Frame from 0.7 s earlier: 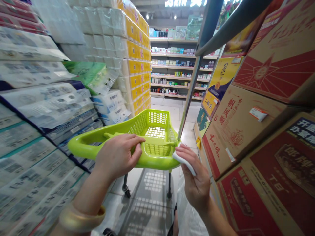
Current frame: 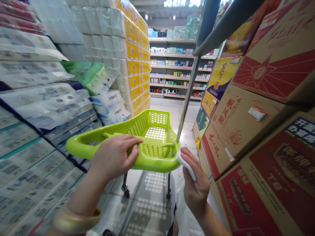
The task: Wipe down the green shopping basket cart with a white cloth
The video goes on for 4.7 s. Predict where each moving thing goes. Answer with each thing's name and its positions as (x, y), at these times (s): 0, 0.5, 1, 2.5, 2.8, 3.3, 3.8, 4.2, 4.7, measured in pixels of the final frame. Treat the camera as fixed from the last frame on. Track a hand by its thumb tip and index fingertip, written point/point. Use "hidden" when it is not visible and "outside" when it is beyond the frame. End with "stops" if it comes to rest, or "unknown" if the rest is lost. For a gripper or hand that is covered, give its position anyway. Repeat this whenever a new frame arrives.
green shopping basket cart: (147, 138) (147, 137) (148, 135) (142, 138) (141, 138) (140, 136) (140, 137) (139, 136) (135, 141)
white cloth: (185, 163) (184, 166) (185, 166) (169, 149) (167, 140) (166, 145) (154, 164) (156, 160) (144, 142)
left hand: (138, 145)/(143, 143) (137, 147)/(143, 143) (165, 164)/(163, 145) (155, 175)/(152, 171) (153, 174)/(149, 174) (150, 176)/(145, 176) (149, 177)/(145, 178) (149, 178)/(145, 179) (143, 182)/(138, 183)
right hand: (184, 166)/(181, 155) (184, 169)/(180, 158) (184, 173)/(181, 162) (169, 144)/(162, 144) (169, 137)/(161, 139) (165, 146)/(161, 139) (155, 166)/(149, 159) (156, 162)/(152, 155) (149, 123)/(146, 131)

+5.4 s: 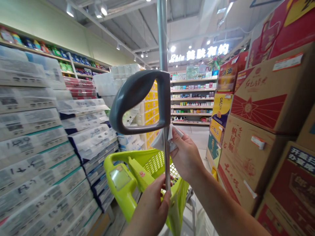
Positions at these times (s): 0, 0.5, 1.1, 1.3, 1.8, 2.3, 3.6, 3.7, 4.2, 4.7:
green shopping basket cart: (153, 170) (153, 172) (156, 168) (157, 167) (161, 167) (161, 166) (158, 166) (157, 165) stops
white cloth: (166, 138) (169, 154) (172, 187) (171, 187) (173, 194) (169, 190) (164, 186) (163, 187) (163, 185) (158, 186)
left hand: (169, 190)/(174, 178) (167, 197)/(174, 184) (159, 192)/(165, 172) (158, 192)/(166, 171) (157, 198)/(166, 177) (156, 195)/(162, 177) (154, 197)/(155, 182) (154, 198)/(155, 184) (151, 196)/(152, 185) (149, 201)/(145, 200)
right hand: (171, 132)/(165, 132) (170, 154)/(166, 147) (171, 188)/(169, 175) (172, 193)/(169, 181) (176, 197)/(168, 187) (169, 194)/(161, 185) (161, 208)/(160, 202) (162, 208)/(161, 186) (168, 192)/(158, 183) (165, 193)/(156, 185)

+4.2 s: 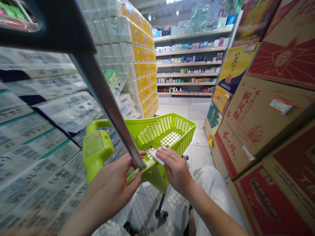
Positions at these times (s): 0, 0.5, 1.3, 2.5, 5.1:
white cloth: (157, 157) (152, 158) (150, 162) (153, 170) (155, 160)
left hand: (143, 170)/(145, 157) (142, 173)/(139, 171) (140, 174)/(135, 176) unknown
right hand: (163, 163)/(152, 156) (161, 164)/(149, 157) (158, 169)/(146, 162) (162, 179)/(151, 171) (160, 170)/(148, 161)

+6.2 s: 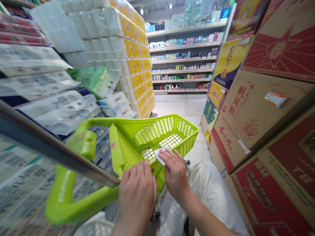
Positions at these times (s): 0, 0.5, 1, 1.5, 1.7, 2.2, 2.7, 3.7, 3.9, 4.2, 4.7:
green shopping basket cart: (144, 143) (143, 143) (145, 142) (146, 138) (144, 139) (136, 142) (127, 150) (142, 183) (144, 188) (146, 198) (147, 199)
white cloth: (161, 155) (155, 160) (159, 156) (161, 151) (162, 152) (149, 161) (143, 166) (165, 187) (160, 198) (169, 199) (175, 195)
left hand: (150, 175)/(147, 163) (148, 176)/(148, 166) (148, 174)/(147, 164) (145, 171)/(144, 161) (143, 170)/(144, 162) (140, 173)/(142, 164) (133, 182)/(136, 174) (139, 228)/(142, 210) outside/(143, 218) outside/(144, 228) outside/(146, 231)
right hand: (166, 163)/(156, 155) (161, 168)/(150, 159) (166, 164)/(155, 156) (168, 158)/(158, 152) (168, 159)/(158, 153) (158, 167)/(147, 160) (152, 174)/(139, 167) (172, 197)/(157, 189) (169, 208)/(152, 198) (177, 210)/(160, 200) (183, 208)/(165, 196)

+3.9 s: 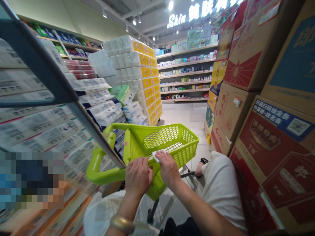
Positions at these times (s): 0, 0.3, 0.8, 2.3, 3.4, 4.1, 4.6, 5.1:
green shopping basket cart: (150, 147) (150, 151) (151, 151) (152, 151) (158, 151) stops
white cloth: (158, 155) (163, 156) (166, 155) (160, 160) (166, 157) (169, 157) stops
right hand: (162, 161)/(154, 154) (167, 162)/(158, 156) (170, 162)/(161, 154) (166, 166)/(156, 159) (172, 163)/(163, 157) (174, 162)/(165, 157) stops

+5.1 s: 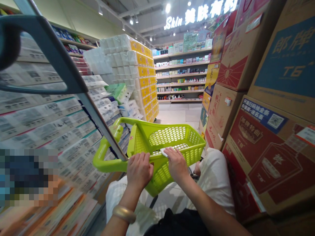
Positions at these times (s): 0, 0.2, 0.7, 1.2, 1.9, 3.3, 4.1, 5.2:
white cloth: (165, 151) (159, 154) (162, 154) (165, 152) (159, 154) (159, 155) (164, 154) (160, 156)
right hand: (170, 157)/(161, 151) (166, 159)/(157, 154) (168, 159)/(159, 153) (170, 158)/(162, 152) (163, 161)/(155, 154) (165, 161)/(155, 154) (169, 160)/(159, 153) (167, 161)/(157, 155)

